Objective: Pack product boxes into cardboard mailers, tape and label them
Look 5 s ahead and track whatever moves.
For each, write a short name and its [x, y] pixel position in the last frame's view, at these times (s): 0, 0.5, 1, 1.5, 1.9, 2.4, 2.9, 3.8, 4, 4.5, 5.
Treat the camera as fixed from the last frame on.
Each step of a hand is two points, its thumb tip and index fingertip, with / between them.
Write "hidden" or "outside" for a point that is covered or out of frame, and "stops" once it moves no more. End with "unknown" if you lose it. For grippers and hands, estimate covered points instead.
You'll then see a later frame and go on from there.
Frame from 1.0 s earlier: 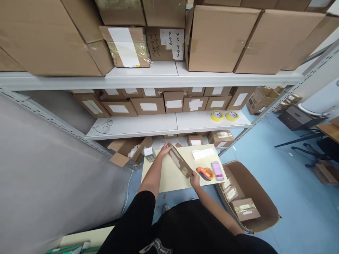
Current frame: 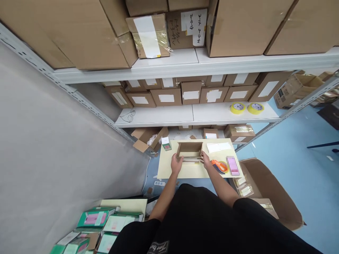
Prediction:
orange and blue tape dispenser: [219, 167] [219, 167] [219, 167] [219, 167] [219, 167] [219, 167] [219, 167] [217, 162] [216, 163] [215, 158] [196, 153]
left hand: [182, 157]/[177, 153] [181, 156]/[181, 154] [182, 153]/[181, 151] [185, 150]/[180, 139] [183, 150]/[182, 146] [183, 150]/[183, 147] [184, 149]/[180, 149] [183, 150]/[178, 148] [182, 151]/[177, 149] [183, 151]/[179, 150] [184, 152]/[180, 149]
right hand: [201, 151]/[199, 152] [201, 153]/[200, 153] [199, 153]/[200, 150] [199, 154]/[204, 152] [199, 154]/[201, 149] [199, 154]/[201, 149] [198, 158]/[199, 153] [218, 165]/[218, 163] [214, 169]/[216, 165] [214, 162]/[217, 158] [195, 157]/[197, 154]

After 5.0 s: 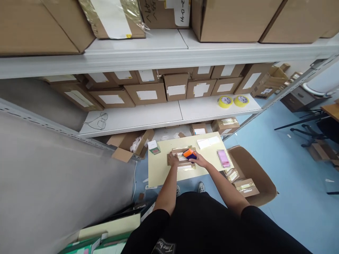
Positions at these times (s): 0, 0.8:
small brown cardboard mailer box: [181, 158] [186, 163]
left hand: [176, 154]/[171, 151] [187, 145]/[186, 145]

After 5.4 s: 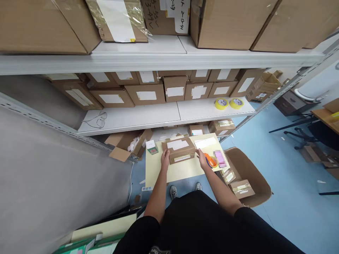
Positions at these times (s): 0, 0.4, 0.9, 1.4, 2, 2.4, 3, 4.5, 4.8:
small brown cardboard mailer box: [180, 150] [181, 153] [184, 147] [184, 150] [185, 151] [184, 151] [184, 154] outside outside
left hand: [170, 152]/[167, 149] [176, 160]/[173, 154] [175, 155]/[172, 150] [168, 157]/[164, 151] [181, 163]/[178, 155] [179, 161]/[178, 160] [181, 163]/[180, 160] outside outside
right hand: [199, 149]/[194, 148] [196, 155]/[196, 154] [195, 157]/[194, 150] unknown

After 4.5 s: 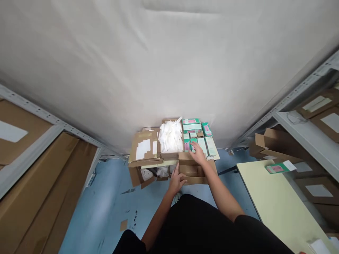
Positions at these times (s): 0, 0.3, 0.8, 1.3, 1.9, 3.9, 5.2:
small brown cardboard mailer box: [194, 170] [178, 168] [182, 164] [180, 165] [195, 164] [298, 197] [298, 197]
green and white product box: [280, 168] [280, 168] [280, 168] [280, 168] [280, 168] [276, 160] [295, 195]
small white packet: hidden hidden [169, 146] [175, 143] [195, 164] [293, 197] hidden
left hand: [186, 181]/[186, 177] [175, 177]/[174, 174] [176, 176]/[175, 172] [175, 176]/[174, 173] [188, 177]/[188, 173] [280, 160]/[285, 149] [290, 185]/[299, 181]
right hand: [190, 150]/[189, 143] [173, 147]/[174, 141] [167, 147]/[168, 146] [174, 145]/[174, 144] [195, 155]/[195, 146] [280, 159]/[285, 159] [306, 207]/[325, 205]

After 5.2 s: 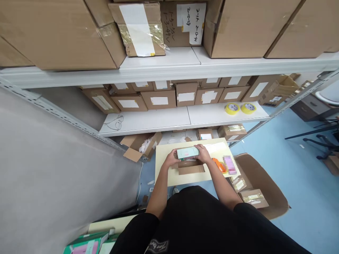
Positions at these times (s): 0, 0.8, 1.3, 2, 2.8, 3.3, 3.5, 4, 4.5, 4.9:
small brown cardboard mailer box: [190, 164] [189, 159] [190, 158] [186, 185] outside outside outside outside outside outside
green and white product box: [188, 152] [188, 161] [189, 161] [186, 186] outside outside outside outside outside outside
left hand: [182, 161]/[179, 150] [184, 172]/[184, 164] [185, 168]/[185, 169] [185, 200]/[186, 198] outside unknown
right hand: [195, 157]/[193, 145] [196, 158]/[195, 148] [198, 159]/[198, 149] [189, 178]/[183, 170] outside outside outside outside outside outside

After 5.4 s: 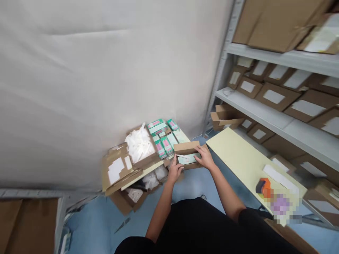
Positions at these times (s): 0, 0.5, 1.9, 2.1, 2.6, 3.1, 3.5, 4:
small brown cardboard mailer box: [189, 155] [237, 151] [244, 149] [243, 149] [243, 147] [242, 149] [240, 149] [239, 148]
orange and blue tape dispenser: [264, 188] [264, 188] [264, 188] [264, 188] [264, 188] [264, 188] [264, 188] [263, 175]
green and white product box: [189, 159] [239, 153] [248, 142] [248, 142] [248, 142] [248, 142] hidden hidden
small white packet: [184, 157] [233, 150] [242, 145] [242, 145] hidden hidden hidden hidden
left hand: [182, 167]/[183, 167] [225, 157]/[225, 158] [230, 149]/[235, 145] [227, 151]/[233, 147] [234, 144]/[235, 143] [237, 144]/[242, 136] [237, 142]/[236, 143] [236, 143]/[235, 136]
right hand: [195, 156]/[193, 149] [250, 157]/[252, 150] [255, 162]/[264, 165] [252, 157]/[260, 160] [248, 157]/[249, 156] [247, 158]/[255, 159] [247, 157]/[256, 158] [265, 168]/[275, 167]

